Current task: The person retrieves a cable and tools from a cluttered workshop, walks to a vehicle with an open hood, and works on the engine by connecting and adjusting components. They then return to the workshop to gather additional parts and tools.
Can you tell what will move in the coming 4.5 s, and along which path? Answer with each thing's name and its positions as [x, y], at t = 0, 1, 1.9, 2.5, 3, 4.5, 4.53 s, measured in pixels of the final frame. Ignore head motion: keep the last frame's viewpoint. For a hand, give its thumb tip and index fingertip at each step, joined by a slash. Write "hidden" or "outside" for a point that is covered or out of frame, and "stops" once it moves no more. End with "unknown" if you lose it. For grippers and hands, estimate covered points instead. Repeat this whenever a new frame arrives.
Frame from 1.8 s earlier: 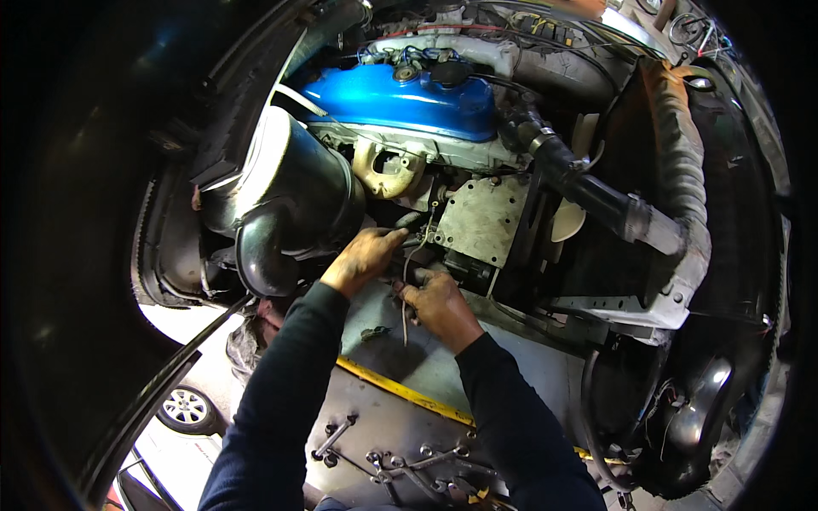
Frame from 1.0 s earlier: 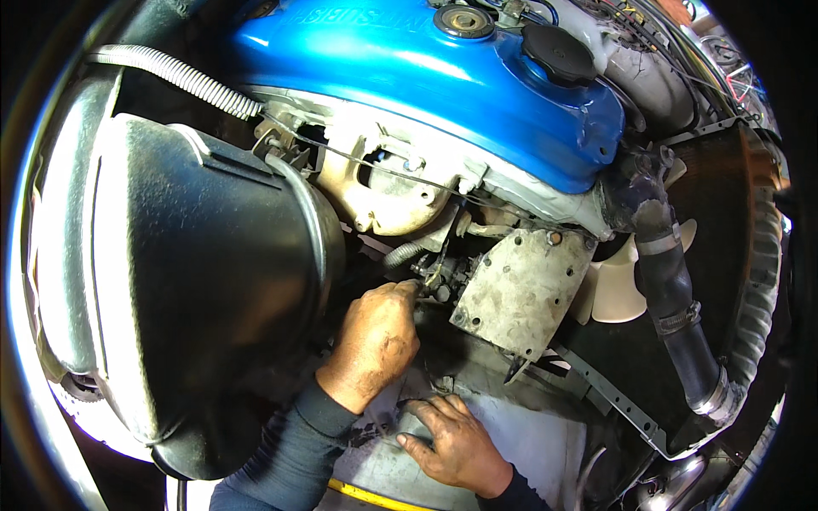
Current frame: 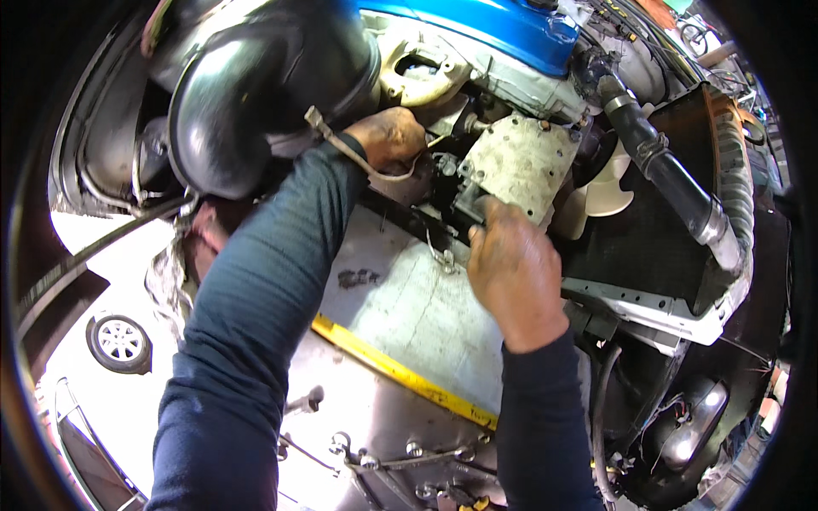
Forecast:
white wire with connector: [381, 175] [479, 164] [460, 152] [463, 162] [520, 131] [413, 168] [413, 172]
left hand: [404, 155]/[407, 154] [468, 194]/[463, 216] [450, 197]/[424, 212] [426, 230]/[425, 225] [474, 242]/[449, 195] [441, 275]/[434, 236] [438, 275]/[432, 237]
right hand: [482, 232]/[488, 213] [481, 132]/[464, 120] [477, 133]/[477, 122] [487, 167]/[466, 157] [501, 129]/[502, 124] [472, 169]/[468, 158] [470, 174]/[465, 163]

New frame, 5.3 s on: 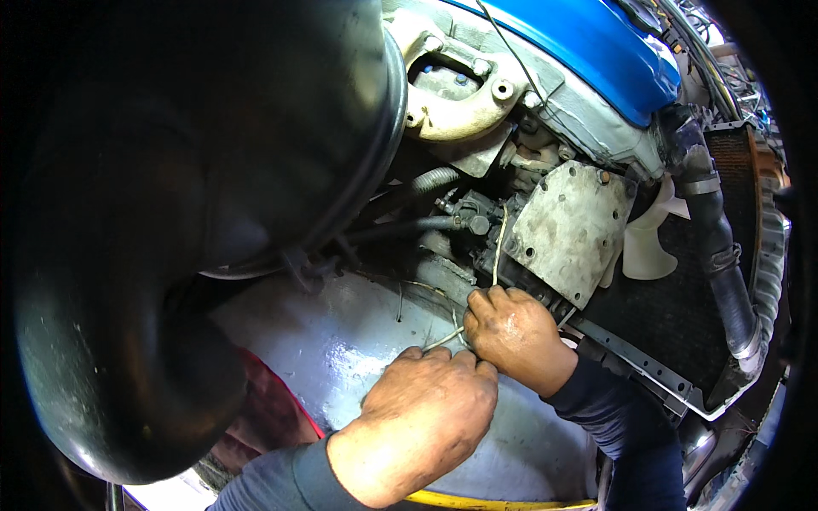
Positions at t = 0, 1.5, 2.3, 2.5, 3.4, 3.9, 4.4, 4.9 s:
white wire with connector: [492, 287] [475, 343] [475, 343] [475, 343] [475, 343] [475, 343] hidden hidden
left hand: [479, 418]/[467, 383] [481, 217]/[474, 182] outside outside outside outside outside outside
right hand: [481, 329]/[485, 325] outside outside outside outside outside outside outside

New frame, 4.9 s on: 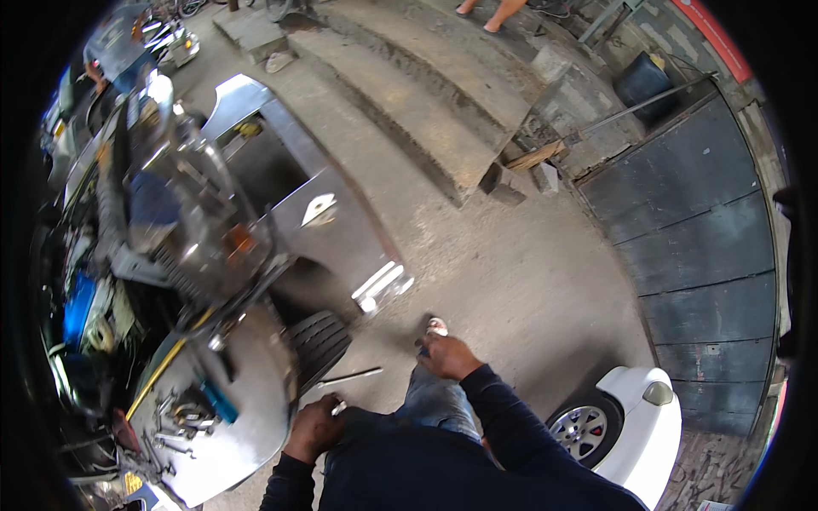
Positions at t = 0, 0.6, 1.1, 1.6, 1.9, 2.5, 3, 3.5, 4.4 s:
long dark bolt: [337, 409] [344, 325] [366, 144] [353, 80] hidden hidden hidden hidden hidden
left hand: [338, 413]/[331, 405] [351, 334]/[352, 337] [373, 146]/[368, 154] [358, 79]/[358, 89] [333, 54]/[332, 60] outside outside outside outside
right hand: [421, 361]/[422, 346] [547, 248]/[548, 247] [540, 183]/[540, 186] [477, 40]/[479, 45] [447, 24]/[451, 28] outside outside outside outside

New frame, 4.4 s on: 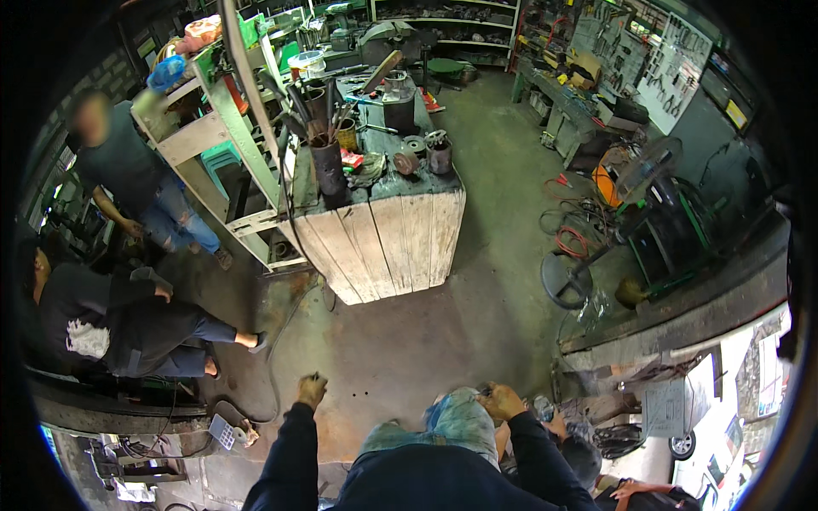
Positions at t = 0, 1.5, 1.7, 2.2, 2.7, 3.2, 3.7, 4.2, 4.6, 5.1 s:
left hand: [324, 382]/[325, 386] [430, 63]/[426, 60] [421, 56]/[416, 54] [387, 48]/[384, 50] [395, 62]/[392, 62] [405, 81]/[402, 75] [402, 87]/[399, 85] stops
right hand: [477, 398]/[483, 388] [473, 134]/[473, 134] [441, 89]/[443, 88] [343, 44]/[342, 45] [289, 54]/[287, 55] [259, 75]/[244, 70] [245, 81]/[225, 64] [244, 78]/[226, 59] [236, 71]/[222, 48] [228, 65]/[221, 65]

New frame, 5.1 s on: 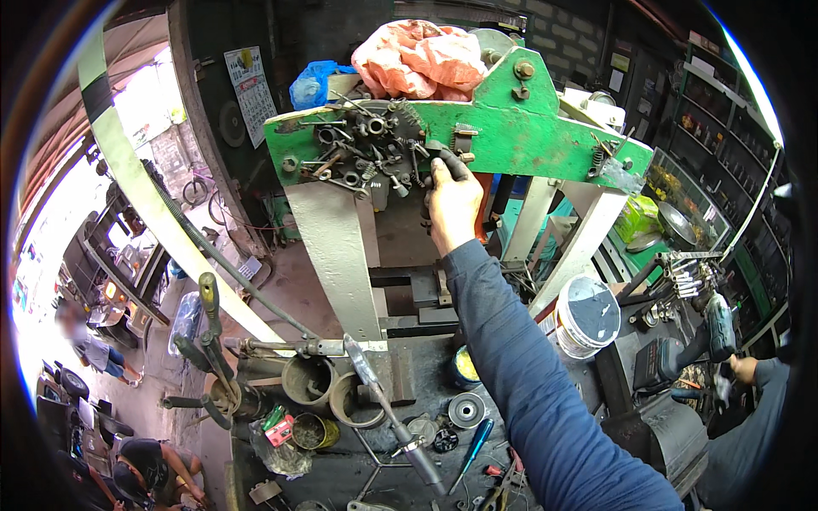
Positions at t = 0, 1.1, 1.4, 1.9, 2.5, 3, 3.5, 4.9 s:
right hand: [432, 163]/[433, 149] [438, 147]/[429, 151] [456, 179]/[461, 174] [367, 210]/[366, 170] [358, 196]/[392, 135] [371, 193]/[403, 127] [374, 198]/[380, 133] [503, 424]/[505, 409]

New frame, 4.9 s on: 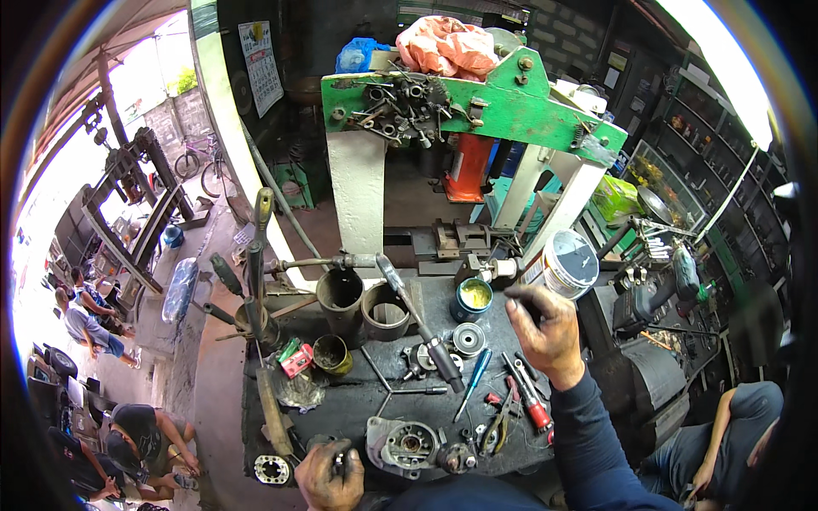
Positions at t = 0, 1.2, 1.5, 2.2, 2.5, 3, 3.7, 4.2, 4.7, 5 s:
long dark bolt: [339, 464] [299, 462] [280, 487] outside outside outside outside outside outside outside
left hand: [353, 454]/[344, 446] [315, 459]/[312, 449] [291, 485]/[286, 479] outside outside outside outside outside outside outside
right hand: [513, 305]/[514, 295] [462, 499]/[467, 489] [457, 497]/[458, 486] outside outside outside outside outside outside outside

